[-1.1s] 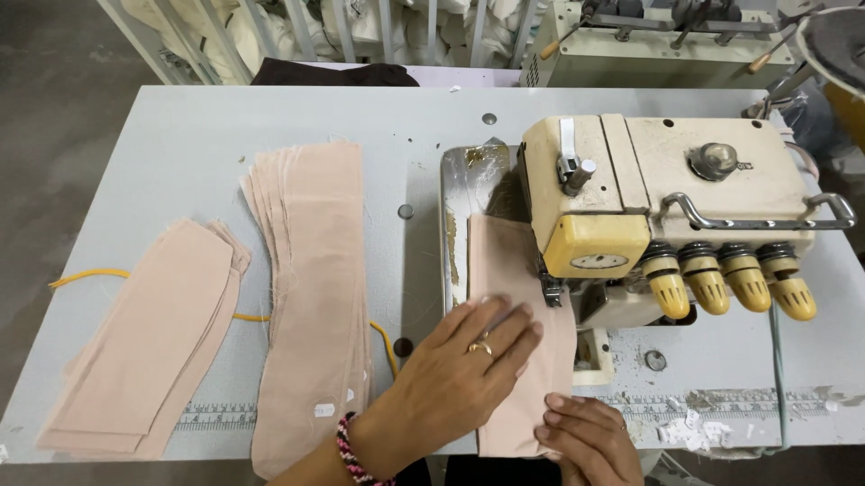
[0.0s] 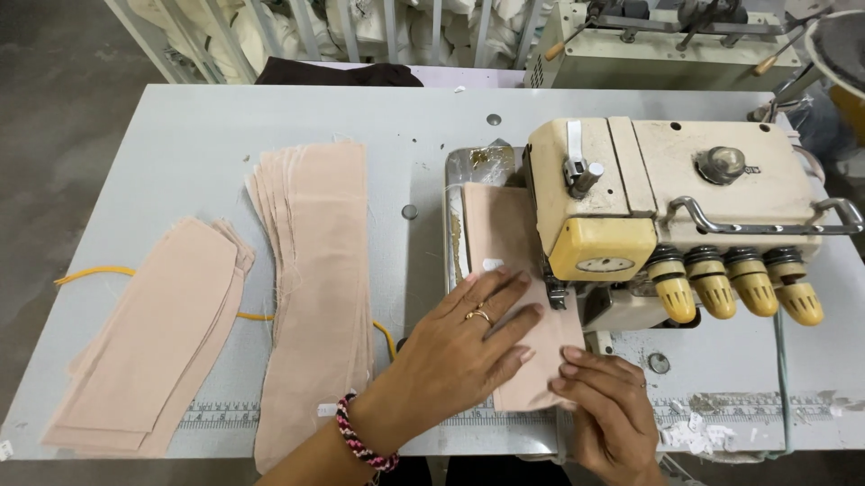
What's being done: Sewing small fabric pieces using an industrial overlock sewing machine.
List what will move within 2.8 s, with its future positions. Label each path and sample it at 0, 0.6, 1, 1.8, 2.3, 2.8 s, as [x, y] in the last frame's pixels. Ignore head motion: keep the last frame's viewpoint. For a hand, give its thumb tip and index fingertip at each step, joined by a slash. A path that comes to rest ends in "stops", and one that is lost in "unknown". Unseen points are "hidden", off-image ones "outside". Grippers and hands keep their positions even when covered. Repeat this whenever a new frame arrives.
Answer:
folded pale pink fabric strip: [518, 298] [517, 273] [513, 256] [510, 241] [509, 233] [510, 219]
left hand: [532, 348]/[537, 306] [528, 320]/[536, 281] [525, 302]/[530, 269] [523, 362]/[544, 336] [527, 354]/[545, 321] [530, 340]/[540, 309]
right hand: [573, 389]/[557, 382] [569, 361]/[558, 355] [566, 346]/[559, 335] [569, 345]/[561, 325] [564, 339]/[560, 320] [567, 356]/[561, 332]

